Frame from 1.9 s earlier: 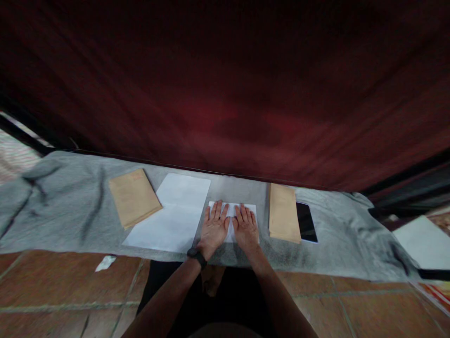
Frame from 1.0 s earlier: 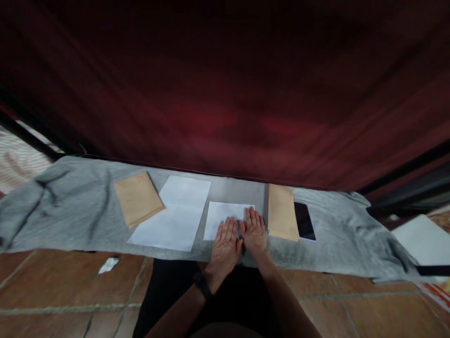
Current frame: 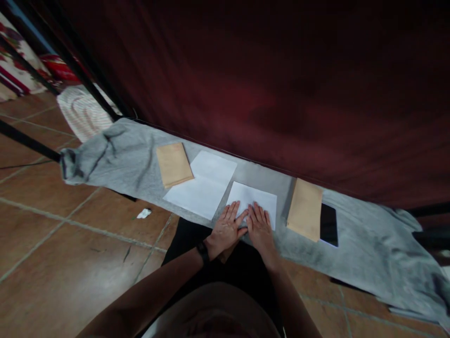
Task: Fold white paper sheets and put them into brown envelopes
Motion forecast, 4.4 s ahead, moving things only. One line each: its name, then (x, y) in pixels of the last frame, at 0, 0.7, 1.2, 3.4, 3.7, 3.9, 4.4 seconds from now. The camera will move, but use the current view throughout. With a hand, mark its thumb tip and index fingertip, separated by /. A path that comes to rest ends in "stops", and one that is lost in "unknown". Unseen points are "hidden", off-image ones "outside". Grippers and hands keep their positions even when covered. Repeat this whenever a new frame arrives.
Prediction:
folded white paper sheet: (250, 205) (251, 204) (252, 203) (253, 189) (257, 199) (256, 205) (256, 208)
left hand: (247, 230)/(248, 210) (247, 227)/(245, 208) (257, 209)/(257, 194) (237, 213)/(241, 198) (234, 221)/(247, 205) (235, 222)/(247, 212) (236, 225)/(247, 217)
right hand: (251, 221)/(248, 207) (260, 227)/(266, 213) (260, 225)/(266, 213) (272, 194)/(270, 196) (270, 212)/(269, 212) (268, 218)/(266, 217) (252, 234)/(251, 219)

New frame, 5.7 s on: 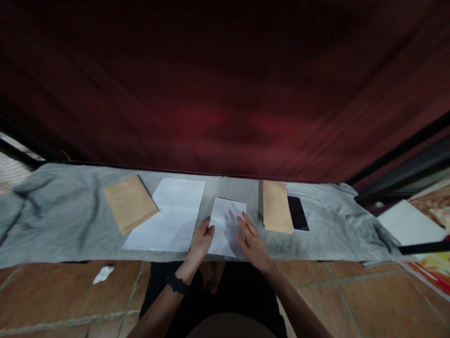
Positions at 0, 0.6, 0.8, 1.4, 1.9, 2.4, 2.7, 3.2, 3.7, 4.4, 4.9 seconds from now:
folded white paper sheet: (228, 226) (225, 231) (225, 231) (225, 218) stops
left hand: (214, 226)/(214, 226) (196, 250)/(209, 233) (202, 258)/(216, 245) (209, 221)/(209, 225) (210, 217)/(207, 217) (210, 217)/(208, 216) (223, 218)/(222, 210) (224, 222)/(220, 208) stops
right hand: (239, 237)/(238, 219) (252, 253)/(234, 244) (249, 250)/(236, 243) (242, 222)/(243, 213) (240, 217)/(241, 209) (224, 226)/(224, 213) (225, 228)/(225, 213) (229, 227)/(228, 213) (243, 227)/(244, 213) (227, 219)/(226, 208) (237, 221)/(238, 208)

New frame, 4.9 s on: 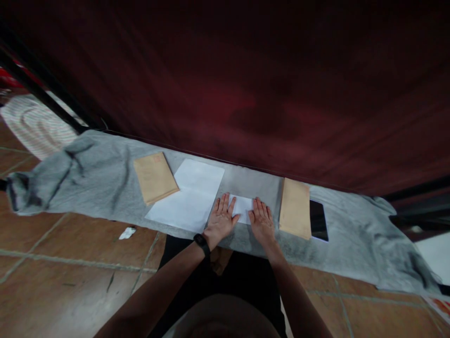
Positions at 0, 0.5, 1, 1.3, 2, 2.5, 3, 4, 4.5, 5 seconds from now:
left hand: (238, 215)/(234, 198) (240, 217)/(242, 202) (234, 212)/(233, 198) (232, 212)/(231, 197) (232, 212)/(230, 197) (228, 223)/(237, 215) (231, 221)/(236, 220) (226, 214)/(228, 202) (247, 223)/(246, 206) (240, 220)/(235, 203)
right hand: (252, 214)/(254, 201) (252, 214)/(255, 202) (252, 213)/(255, 201) (257, 216)/(259, 203) (246, 224)/(251, 210) (250, 225)/(255, 212) (253, 222)/(248, 211) (242, 221)/(242, 208) (243, 225)/(242, 211) (252, 228)/(257, 213)

